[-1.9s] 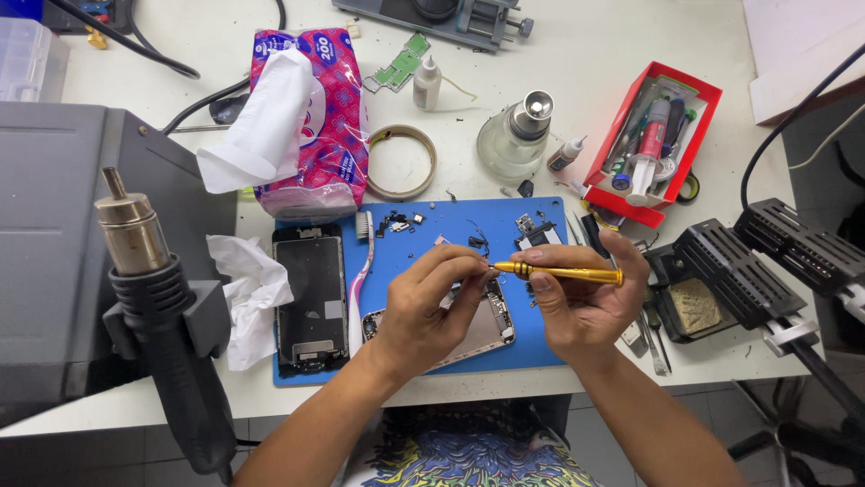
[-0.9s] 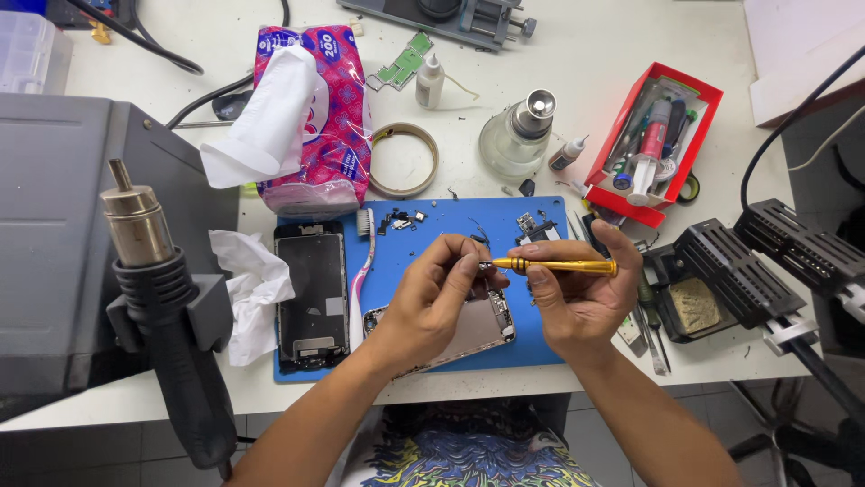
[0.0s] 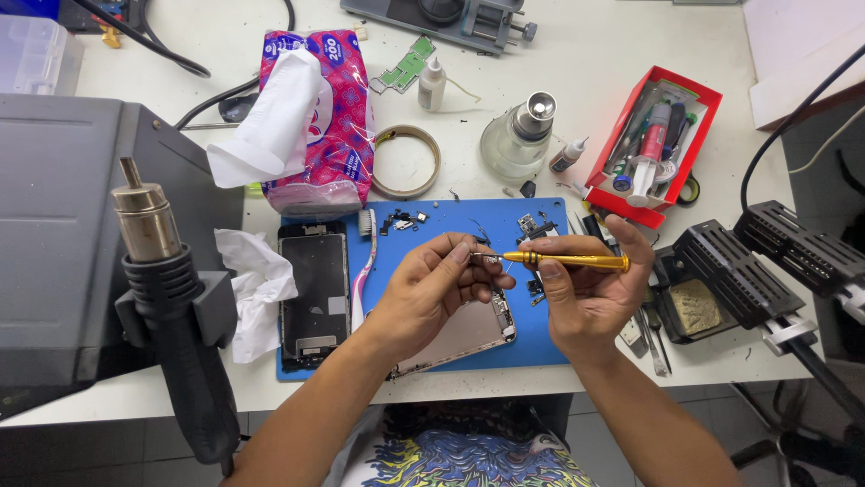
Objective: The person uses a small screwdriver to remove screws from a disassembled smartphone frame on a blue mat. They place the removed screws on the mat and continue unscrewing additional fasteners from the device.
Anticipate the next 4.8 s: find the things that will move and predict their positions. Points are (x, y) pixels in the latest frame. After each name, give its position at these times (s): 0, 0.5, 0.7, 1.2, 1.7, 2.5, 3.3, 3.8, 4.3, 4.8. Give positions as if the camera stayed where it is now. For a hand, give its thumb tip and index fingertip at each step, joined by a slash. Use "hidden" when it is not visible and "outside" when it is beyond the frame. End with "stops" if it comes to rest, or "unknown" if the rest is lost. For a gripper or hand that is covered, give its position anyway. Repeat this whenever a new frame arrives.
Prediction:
gold precision screwdriver: (561, 260) (559, 261) (560, 266) (566, 263) (570, 283) (556, 291) (558, 290) (557, 291) (555, 290) (551, 293)
left hand: (466, 246)/(485, 256) (466, 244)/(479, 256) (466, 243)/(478, 255) (461, 240)/(482, 254) (490, 304)/(496, 277) (490, 309)/(488, 291) (500, 330)/(499, 300) (502, 325)/(492, 304) stops
right hand: (547, 262)/(616, 220) (543, 263)/(617, 220) (539, 270)/(620, 230) (547, 266)/(629, 226) (553, 297)/(575, 225) (541, 310)/(547, 245) (542, 307)/(550, 240) (539, 308)/(549, 241) (538, 308)/(546, 242) (534, 309)/(536, 253)

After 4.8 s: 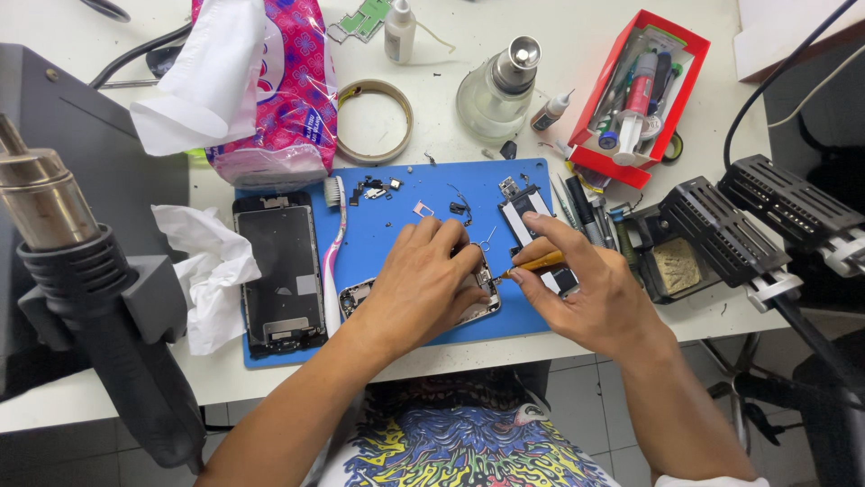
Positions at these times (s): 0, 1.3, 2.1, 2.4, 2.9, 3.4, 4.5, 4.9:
gold precision screwdriver: (538, 262) (519, 275) (508, 278) (509, 277) (517, 274) (517, 277) (507, 279) (546, 271)
left hand: (486, 295)/(471, 272) (484, 296)/(469, 271) (486, 300)/(465, 272) (486, 298)/(467, 266) (485, 300)/(470, 255) (484, 301)/(480, 233) (479, 289)/(480, 221) (467, 273)/(476, 232)
right hand: (520, 279)/(522, 220) (507, 278)/(507, 271) (503, 281)/(505, 274) (507, 282)/(486, 260) (500, 280)/(501, 263) (500, 285)/(492, 260) (497, 284)/(488, 271) (530, 279)/(509, 245)

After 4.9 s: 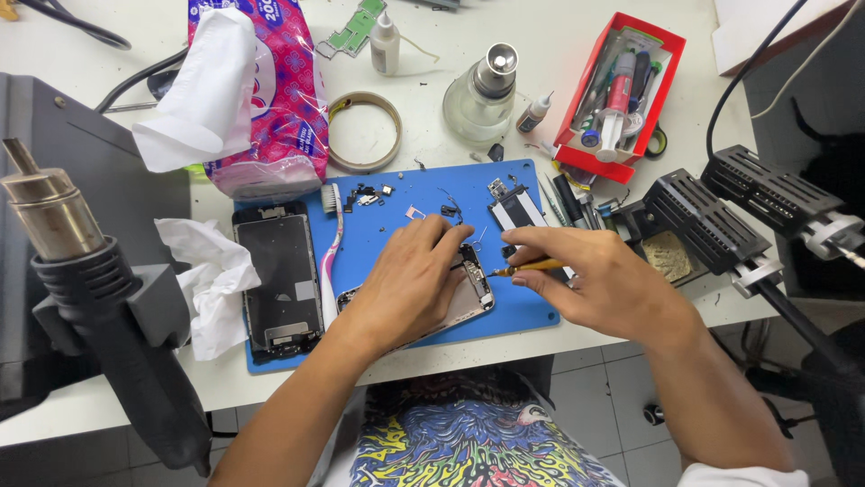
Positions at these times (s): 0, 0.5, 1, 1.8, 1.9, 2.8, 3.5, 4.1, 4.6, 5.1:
gold precision screwdriver: (535, 266) (545, 236) (530, 235) (525, 242) (523, 245) (512, 266) (503, 264) (494, 267) (520, 236) (539, 220)
left hand: (462, 274)/(469, 233) (450, 235)/(462, 223) (450, 229)/(464, 231) (457, 229)/(457, 228) (454, 229)/(455, 232) (439, 225)/(454, 242) (442, 228)/(440, 210) (447, 230)/(441, 189) (411, 204)/(398, 167) (374, 194)/(369, 172)
right hand: (520, 276)/(498, 243) (538, 236)/(546, 204) (524, 237)/(536, 202) (514, 252)/(531, 212) (514, 254)/(530, 215) (498, 272)/(512, 260) (510, 282)/(509, 290) (505, 289)/(494, 306) (541, 264)/(551, 258) (535, 228)/(575, 172)

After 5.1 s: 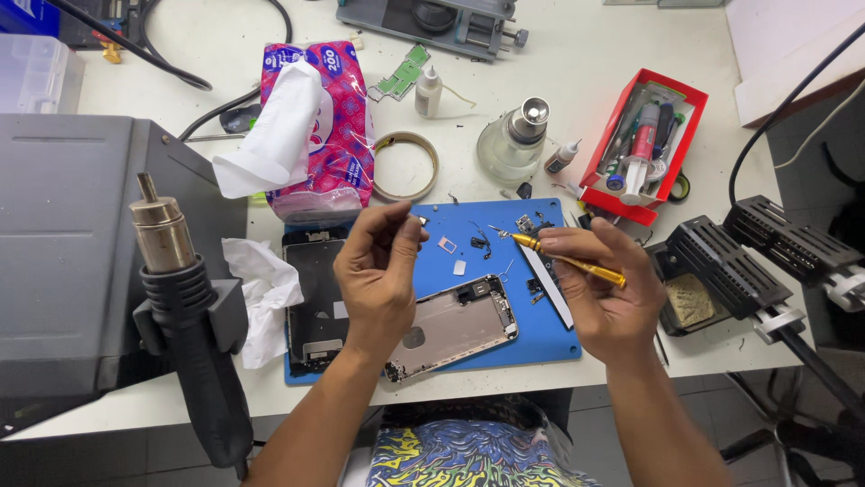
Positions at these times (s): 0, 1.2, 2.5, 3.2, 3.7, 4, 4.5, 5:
gold precision screwdriver: (565, 257) (539, 258) (523, 261) (525, 260) (517, 271) (518, 272) (523, 281) (532, 274)
left hand: (415, 225)/(412, 205) (464, 247)/(466, 220) (466, 244)/(463, 240) (467, 249)/(462, 234) (464, 247)/(463, 233) (466, 246)/(472, 233) (473, 254)/(485, 252) (463, 247)/(468, 251)
right hand: (561, 263)/(600, 216) (536, 267)/(551, 225) (519, 270)/(531, 246) (522, 266)/(543, 227) (511, 272)/(526, 244) (514, 276)/(530, 246) (518, 285)/(527, 250) (529, 282)/(546, 245)

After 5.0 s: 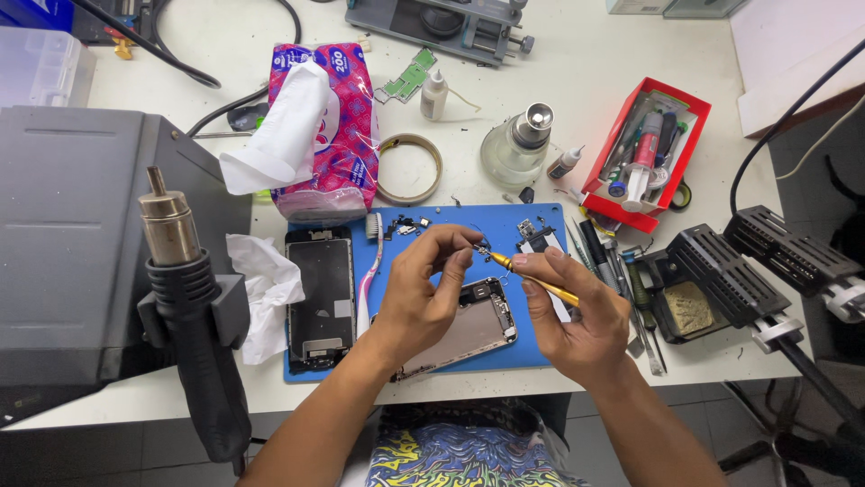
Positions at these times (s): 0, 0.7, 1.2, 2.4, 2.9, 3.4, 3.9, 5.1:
gold precision screwdriver: (532, 277) (550, 276) (548, 274) (596, 288) (571, 318) (564, 321) (564, 326) (552, 332)
left hand: (464, 249)/(470, 253) (457, 243)/(469, 254) (457, 242)/(470, 253) (492, 279)/(485, 260) (508, 312)/(494, 268) (508, 317)/(498, 252) stops
right hand: (530, 285)/(547, 249) (547, 282)/(577, 238) (543, 282)/(569, 235) (588, 287)/(612, 239) (557, 325)/(552, 284) (548, 327)/(544, 287) (550, 330)/(541, 295) (541, 336)/(525, 313)

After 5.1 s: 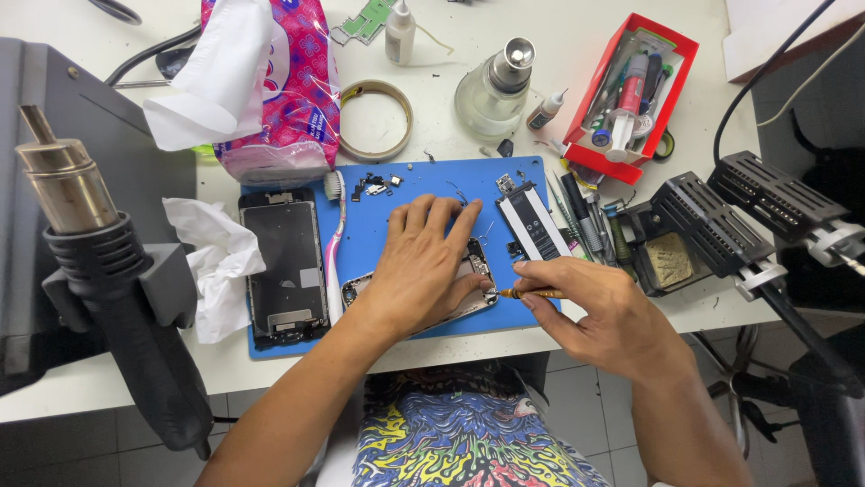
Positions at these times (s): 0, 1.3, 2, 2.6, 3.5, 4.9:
gold precision screwdriver: (538, 294) (516, 297) (501, 290) (500, 294) (508, 293) hidden
right hand: (527, 298)/(510, 274) (517, 302)/(487, 296) (503, 293)/(482, 286) (499, 298)/(504, 297) (495, 300)/(501, 293) (493, 295)/(486, 301)

